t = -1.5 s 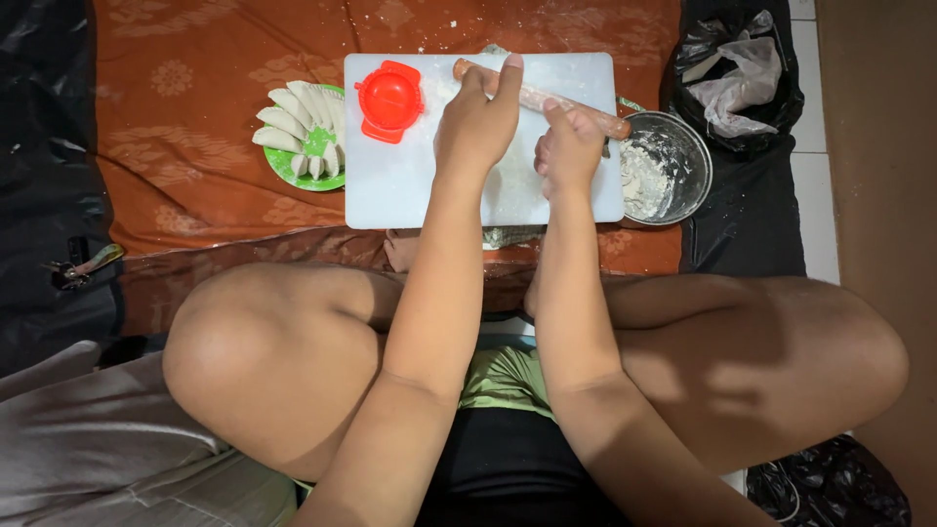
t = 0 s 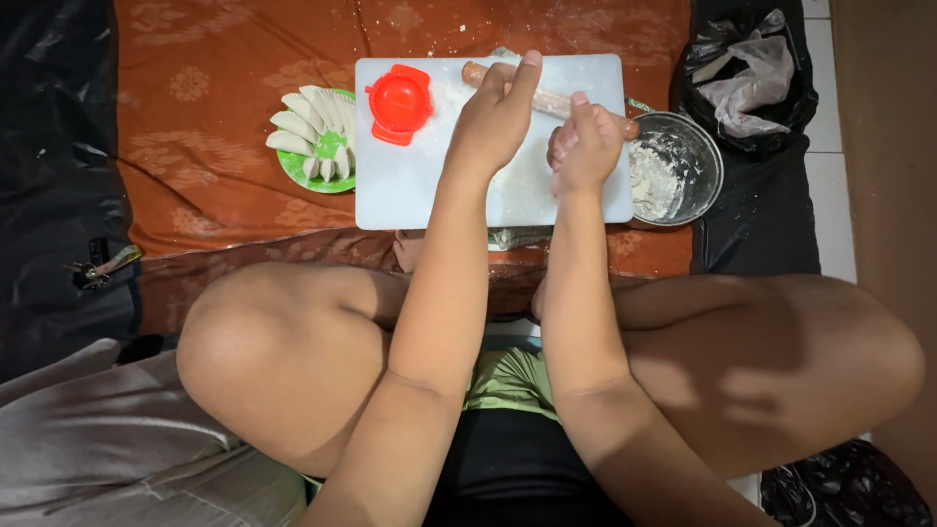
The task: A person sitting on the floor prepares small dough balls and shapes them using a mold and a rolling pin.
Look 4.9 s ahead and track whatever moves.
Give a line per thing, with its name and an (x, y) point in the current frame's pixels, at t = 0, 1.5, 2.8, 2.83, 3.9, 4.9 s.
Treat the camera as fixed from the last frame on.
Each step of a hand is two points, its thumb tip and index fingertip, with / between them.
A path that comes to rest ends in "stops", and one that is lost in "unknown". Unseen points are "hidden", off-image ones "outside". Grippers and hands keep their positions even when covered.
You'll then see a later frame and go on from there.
small white dough ball: (572, 133) (564, 125) (484, 125) (488, 128) (547, 116) (584, 120)
left hand: (529, 60)/(529, 85) (526, 54)/(525, 69) (452, 58)/(494, 115) (453, 59)/(496, 111) (520, 76)/(558, 77) (521, 52)/(551, 84)
right hand: (585, 97)/(585, 133) (543, 97)/(544, 122) (559, 94)/(531, 73) (546, 102)/(523, 75) (592, 95)/(583, 71) (568, 84)/(563, 117)

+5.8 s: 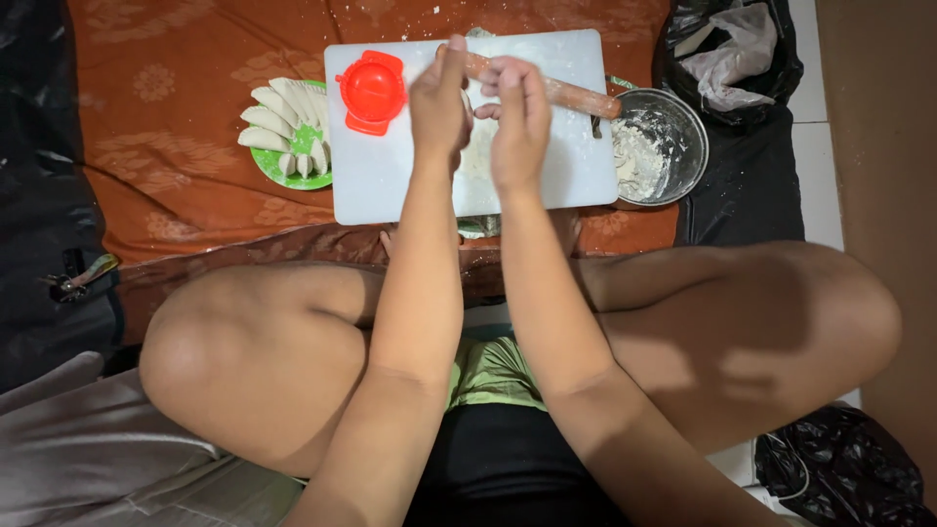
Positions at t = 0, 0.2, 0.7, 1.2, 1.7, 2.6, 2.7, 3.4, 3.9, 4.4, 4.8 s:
small white dough ball: (463, 105) (491, 113) (547, 128) (424, 108) (472, 143) (465, 116) (464, 112) (504, 117) (534, 121) (519, 128) (506, 134)
left hand: (451, 45)/(475, 72) (464, 74)/(491, 106) (492, 83)/(493, 90) (428, 79)/(436, 99) (437, 72)/(455, 103) (504, 100)/(503, 97) (486, 103)/(465, 93) (478, 77)/(491, 105) (487, 86)/(497, 103) (428, 76)/(448, 122) (471, 70)/(492, 83)
right hand: (506, 77)/(488, 65) (505, 109)/(480, 100) (525, 109)/(545, 127) (504, 97)/(466, 76) (498, 106)/(471, 94) (548, 103)/(511, 109) (528, 100)/(499, 86) (505, 115)/(476, 117) (517, 98)/(526, 108) (509, 92)/(488, 81) (525, 113)/(501, 118)

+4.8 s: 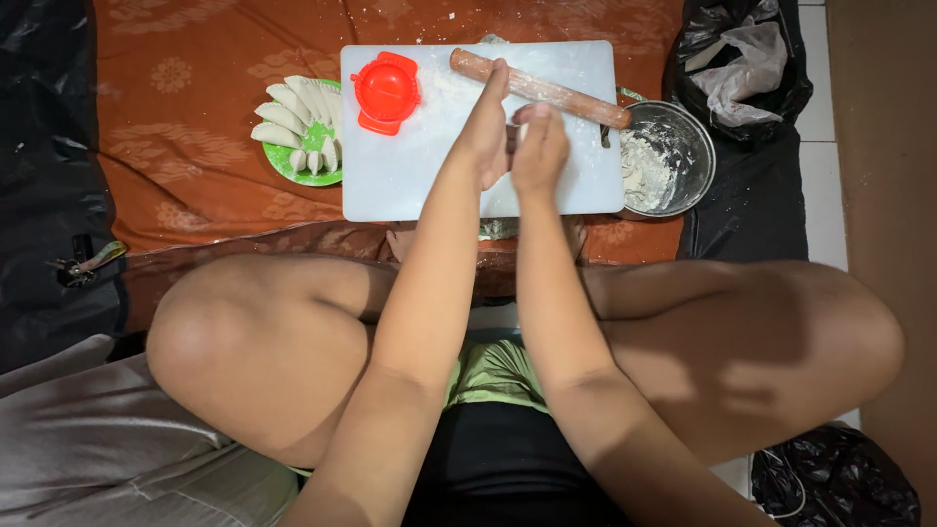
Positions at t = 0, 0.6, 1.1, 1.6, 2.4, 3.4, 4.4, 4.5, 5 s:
small white dough ball: (524, 132) (525, 126) (464, 114) (584, 120) hidden (536, 130) hidden hidden (552, 119)
left hand: (494, 65)/(511, 80) (514, 98)/(520, 93) (439, 63)/(465, 101) (497, 52)/(458, 46) (442, 60)/(472, 92) (516, 75)/(513, 75) (487, 61)/(506, 83) (488, 59)/(510, 82) (480, 61)/(514, 83)
right hand: (544, 111)/(519, 115) (575, 102)/(537, 95) (549, 101)/(514, 80) (566, 97)/(585, 114) (558, 94)/(519, 65) (578, 95)/(527, 105) (521, 102)/(513, 120) (532, 97)/(524, 107) (535, 109)/(528, 103)

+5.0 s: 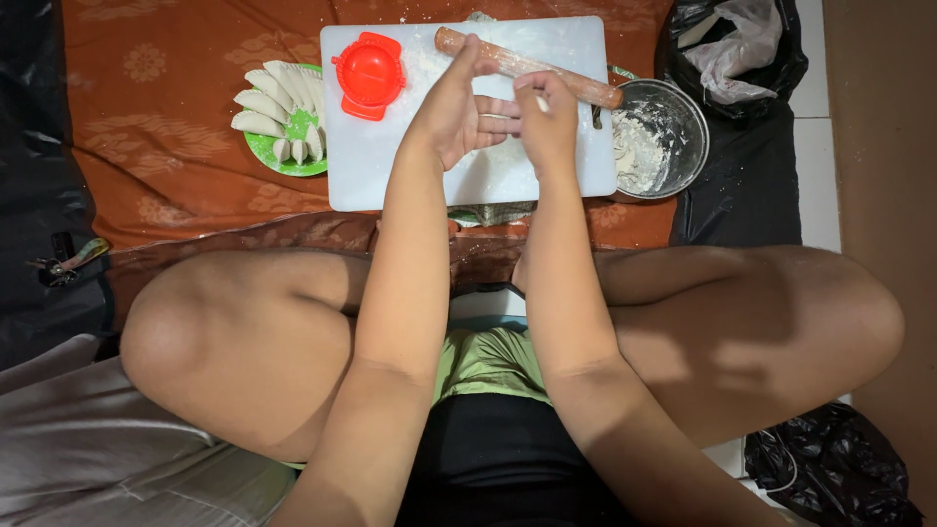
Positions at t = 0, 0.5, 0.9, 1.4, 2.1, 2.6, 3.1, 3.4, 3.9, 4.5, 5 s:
small white dough ball: (542, 102) (517, 110) (410, 72) hidden hidden hidden (541, 121) (509, 112) (452, 96) (533, 111) hidden
left hand: (464, 42)/(501, 64) (492, 57)/(500, 65) (419, 39)/(439, 71) (467, 36)/(477, 36) (504, 61)/(495, 39) (450, 41)/(456, 82) (506, 39)/(497, 52) (514, 75)/(519, 69) (418, 35)/(449, 81) (489, 46)/(476, 62) (423, 47)/(443, 78)
right hand: (524, 92)/(516, 86) (557, 70)/(537, 67) (498, 70)/(475, 43) (514, 88)/(480, 90) (542, 71)/(493, 54) (520, 93)/(482, 59) (569, 74)/(549, 118) (556, 72)/(515, 79) (487, 90)/(457, 64) (506, 94)/(533, 88) (517, 70)/(464, 46)

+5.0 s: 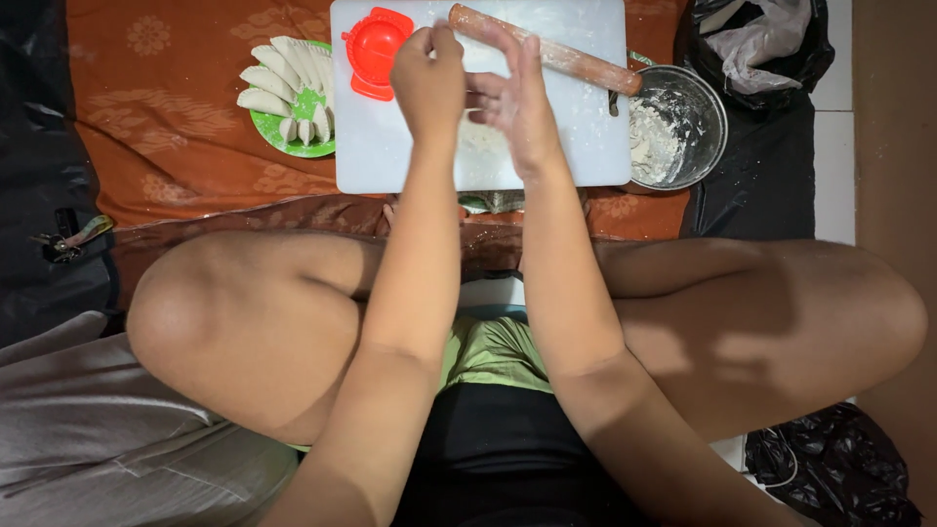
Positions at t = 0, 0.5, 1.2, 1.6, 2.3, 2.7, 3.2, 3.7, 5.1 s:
left hand: (440, 27)/(458, 61) (462, 22)/(498, 73) (526, 49)/(519, 46) (475, 29)/(486, 89) (528, 37)/(520, 40) (445, 36)/(462, 65) (499, 25)/(508, 22) (528, 42)/(524, 53) (487, 34)/(495, 33)
right hand: (536, 51)/(480, 27) (520, 61)/(488, 51) (562, 55)/(536, 40) (541, 63)/(516, 37) (570, 62)/(590, 85) (527, 53)/(504, 35) (534, 61)/(506, 65) (595, 66)/(544, 73) (584, 64)/(569, 52)

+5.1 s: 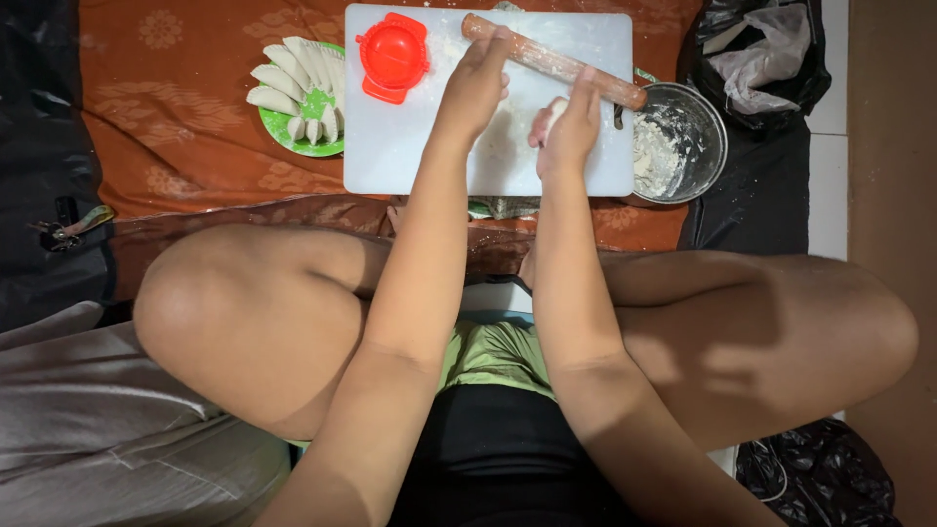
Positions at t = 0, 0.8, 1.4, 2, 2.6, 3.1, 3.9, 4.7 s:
small white dough ball: (556, 114) (574, 108) (588, 103) hidden hidden (538, 102) hidden hidden
left hand: (501, 39)/(507, 39) (456, 28)/(478, 64) (499, 35)/(525, 59) (457, 36)/(462, 59) (508, 28)/(513, 31) (521, 45)/(525, 68) (511, 32)/(509, 59) (454, 24)/(456, 59)
right hand: (593, 74)/(578, 61) (538, 82)/(506, 46) (568, 81)/(589, 98) (577, 64)/(511, 35) (539, 79)/(519, 95) (588, 63)/(534, 68) (540, 79)/(505, 87) (560, 61)/(510, 20)

